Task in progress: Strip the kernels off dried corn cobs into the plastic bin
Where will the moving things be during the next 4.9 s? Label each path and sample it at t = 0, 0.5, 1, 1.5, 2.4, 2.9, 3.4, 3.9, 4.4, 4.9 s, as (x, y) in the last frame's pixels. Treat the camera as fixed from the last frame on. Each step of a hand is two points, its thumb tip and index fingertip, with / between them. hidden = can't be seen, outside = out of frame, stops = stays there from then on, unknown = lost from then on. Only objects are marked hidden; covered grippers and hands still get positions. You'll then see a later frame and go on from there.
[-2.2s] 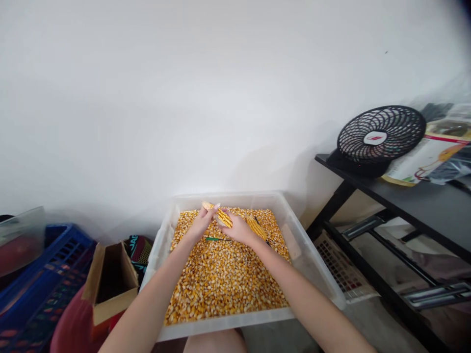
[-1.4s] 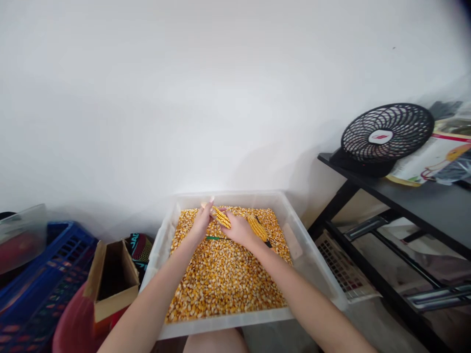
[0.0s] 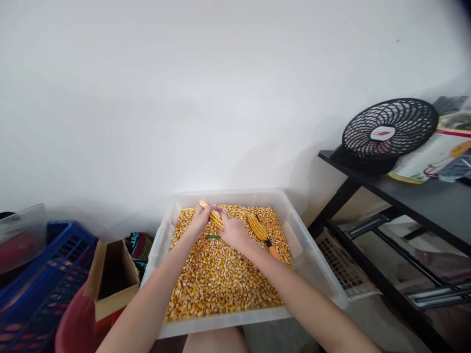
left hand: (215, 206)/(216, 208) (213, 201)/(214, 203) (216, 204)/(215, 203) (214, 204)/(211, 197) (216, 208)/(216, 197) (218, 207)/(215, 200) (216, 203)/(214, 199) (215, 208)/(216, 201) (216, 209)/(216, 202) (217, 203)/(214, 198)
right hand: (219, 229)/(219, 214) (218, 224)/(219, 210) (212, 231)/(212, 224) (214, 230)/(219, 221) (214, 230)/(215, 223) (214, 231)/(215, 224) (215, 231)/(215, 222) (215, 233)/(216, 229) (215, 233)/(216, 228) (215, 228)/(219, 224)

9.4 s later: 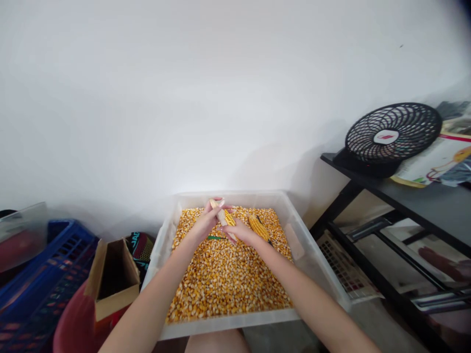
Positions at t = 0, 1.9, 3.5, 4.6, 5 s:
left hand: (222, 206)/(222, 200) (222, 208)/(224, 202) (230, 215)/(229, 213) (229, 211)/(231, 211) (229, 211)/(230, 211)

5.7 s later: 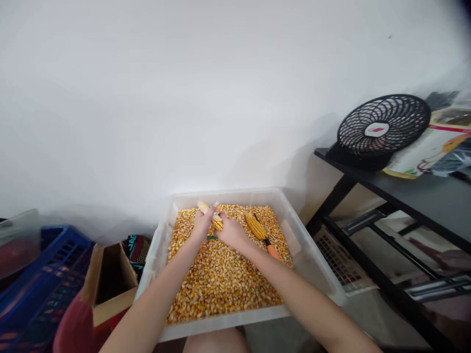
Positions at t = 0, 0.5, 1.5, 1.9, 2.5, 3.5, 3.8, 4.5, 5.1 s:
partly shelled corn cob: (214, 218) (214, 217) (211, 221) (209, 220) (205, 219) stops
left hand: (218, 205)/(218, 210) (208, 198)/(214, 207) (209, 204)/(213, 212) (206, 203)/(211, 210) (201, 203)/(205, 208) (197, 201)/(203, 206) (198, 204)/(202, 209) (203, 204)/(208, 206) (202, 205)/(207, 207)
right hand: (216, 229)/(217, 214) (213, 219)/(211, 218) (218, 214)/(209, 225) (215, 216)/(207, 221) (213, 219)/(207, 223) (213, 218)/(209, 226) (213, 220)/(210, 228) unknown

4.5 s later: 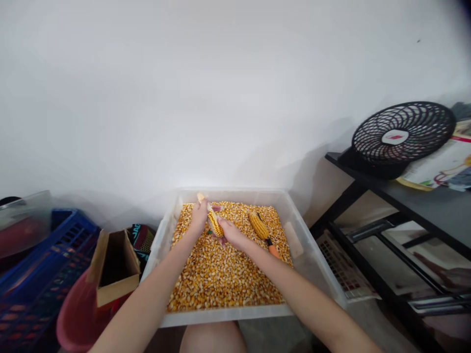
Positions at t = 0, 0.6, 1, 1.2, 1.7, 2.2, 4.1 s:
left hand: (209, 198)/(213, 202) (208, 199)/(213, 202) (201, 198)/(209, 202) (201, 199)/(210, 201) (203, 201)/(208, 204) (198, 200)/(210, 203) unknown

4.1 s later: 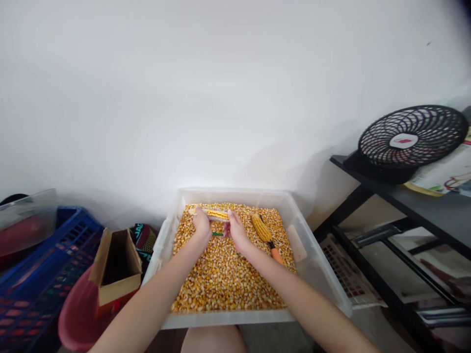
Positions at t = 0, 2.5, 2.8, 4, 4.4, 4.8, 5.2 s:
partly shelled corn cob: (211, 213) (245, 218) (248, 226) stops
right hand: (229, 212)/(225, 215) (255, 198)/(252, 204) (254, 201)/(256, 213) (252, 203)/(252, 213) (252, 204)/(253, 214) (258, 202)/(257, 212) (258, 200)/(258, 211)

